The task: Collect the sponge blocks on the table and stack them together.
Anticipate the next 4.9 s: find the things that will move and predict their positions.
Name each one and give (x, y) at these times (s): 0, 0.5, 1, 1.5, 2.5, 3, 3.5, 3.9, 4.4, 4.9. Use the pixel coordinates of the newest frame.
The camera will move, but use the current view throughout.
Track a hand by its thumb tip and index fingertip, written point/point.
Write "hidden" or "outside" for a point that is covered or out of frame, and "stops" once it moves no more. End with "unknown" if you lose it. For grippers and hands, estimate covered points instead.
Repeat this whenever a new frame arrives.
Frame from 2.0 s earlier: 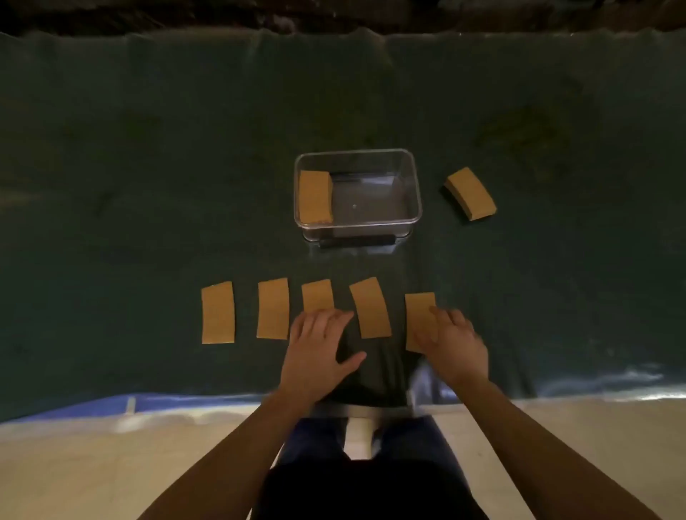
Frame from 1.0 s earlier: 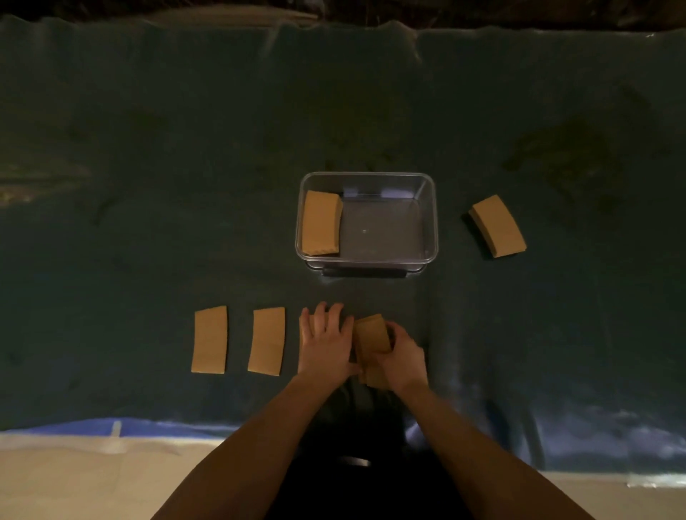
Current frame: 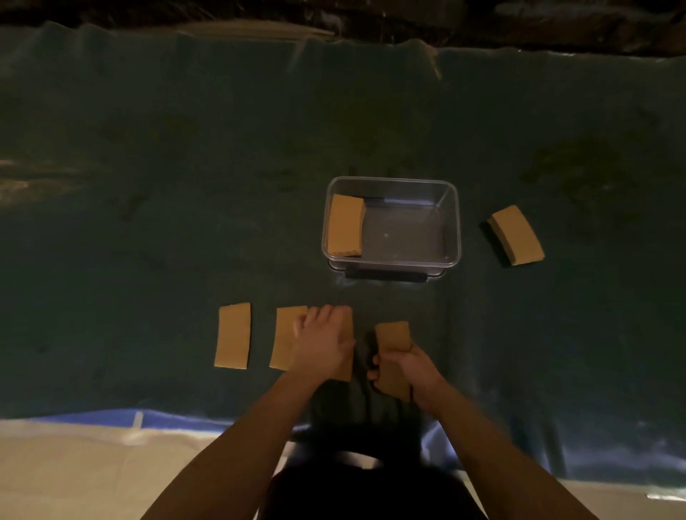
tan sponge block: (393, 360) (397, 369) (390, 365) (393, 366) (374, 367) (377, 354) (374, 349) (368, 352) (368, 347) (371, 340)
tan sponge block: (340, 345) (340, 345) (340, 345) (288, 346) hidden hidden hidden hidden hidden hidden
tan sponge block: (233, 336) (233, 336) (233, 336) (233, 336) (233, 336) (235, 334) (257, 332) (355, 333) hidden hidden
left hand: (351, 340)/(350, 310) (335, 350)/(324, 318) (282, 334)/(277, 303) (277, 331)/(271, 312) (375, 399)/(382, 301) (252, 332)/(211, 305) (255, 324)/(250, 310) (342, 318)/(335, 313) (376, 407)/(379, 293) (383, 393)/(391, 291)
right hand: (379, 356)/(381, 347) (385, 359)/(385, 350) (377, 355)/(380, 336) (379, 355)/(379, 333) (343, 345)/(338, 326) (360, 341)/(359, 331) (356, 335)/(358, 325) (360, 310)/(346, 312) (343, 325)/(338, 310) (349, 331)/(342, 315)

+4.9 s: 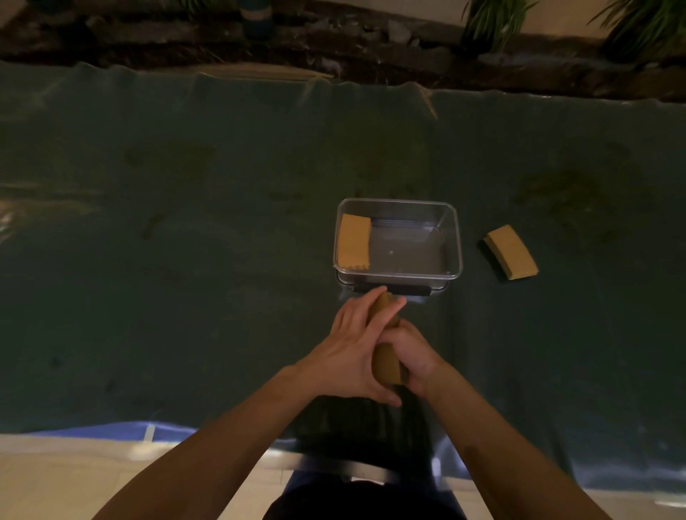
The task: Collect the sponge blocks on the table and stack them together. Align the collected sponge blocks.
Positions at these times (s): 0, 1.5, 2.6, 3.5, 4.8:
tan sponge block: (386, 343) (371, 343) (546, 280) (503, 240) (523, 273)
left hand: (399, 393)/(404, 296) (392, 318)/(391, 300) (542, 264)/(529, 263) (496, 225)/(475, 216) (541, 296)/(517, 263)
right hand: (364, 335)/(357, 322) (351, 367)/(356, 330) (567, 292)/(552, 290) (515, 241)/(525, 237) (515, 292)/(520, 271)

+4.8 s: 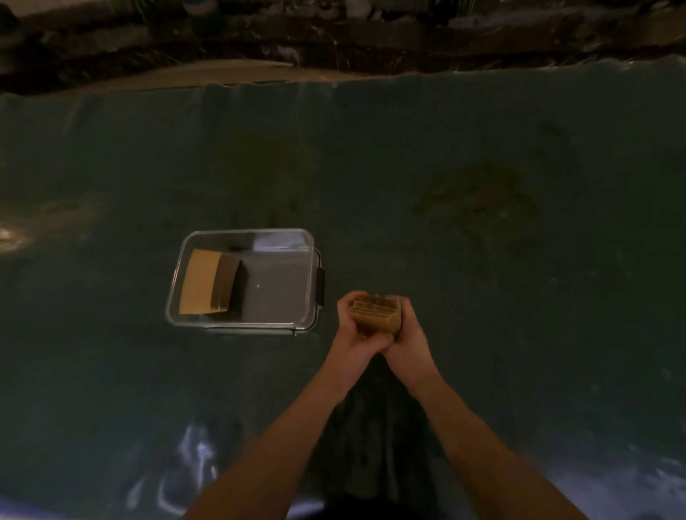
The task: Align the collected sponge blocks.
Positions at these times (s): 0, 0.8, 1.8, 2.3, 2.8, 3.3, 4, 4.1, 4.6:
tan sponge block: (376, 314) (316, 388) (321, 383) (235, 387) (255, 391) stops
left hand: (387, 347)/(369, 302) (317, 383)/(319, 366) (327, 369)/(331, 365) (239, 377)/(233, 377) (217, 373)/(230, 373) (236, 412)/(231, 376) (239, 405)/(230, 376) stops
right hand: (367, 338)/(377, 310) (307, 400)/(321, 374) (307, 392)/(319, 374) (253, 407)/(253, 376) (263, 407)/(272, 372) (253, 410)/(268, 376) (250, 408)/(262, 379) (253, 410)/(264, 382) (252, 411)/(263, 387)

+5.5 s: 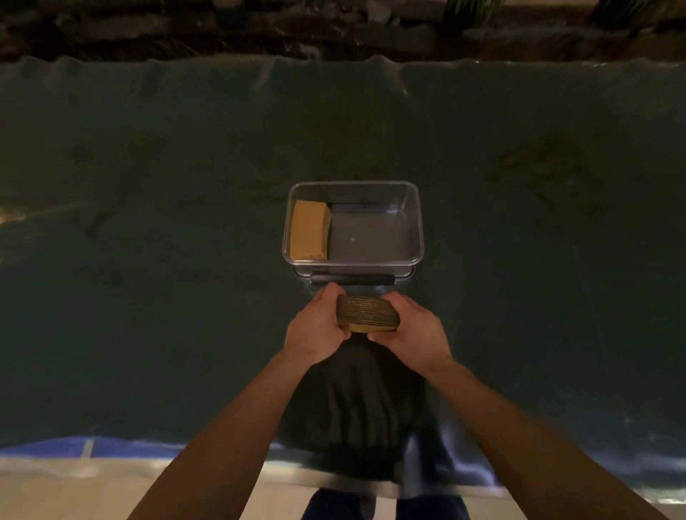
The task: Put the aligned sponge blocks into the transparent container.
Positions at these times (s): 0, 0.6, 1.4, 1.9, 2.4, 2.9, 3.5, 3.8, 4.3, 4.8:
tan sponge block: (367, 313) (396, 230) (435, 257) (402, 214) (381, 204) (390, 231) (396, 233) stops
left hand: (350, 330)/(345, 301) (385, 247)/(374, 226) (452, 250)/(426, 243) (402, 205)/(383, 209) (380, 199)/(371, 198) (390, 225)/(378, 226) (391, 230)/(391, 233) (385, 230)/(389, 236) (387, 224)/(393, 234) (327, 259)/(328, 242)
right hand: (370, 336)/(378, 303) (387, 266)/(403, 247) (442, 241)/(429, 246) (403, 192)/(409, 201) (420, 173)/(411, 189) (421, 196)/(399, 219) (418, 203)/(403, 224) (416, 199)/(400, 228) (422, 196)/(399, 224) (399, 259)/(401, 226)

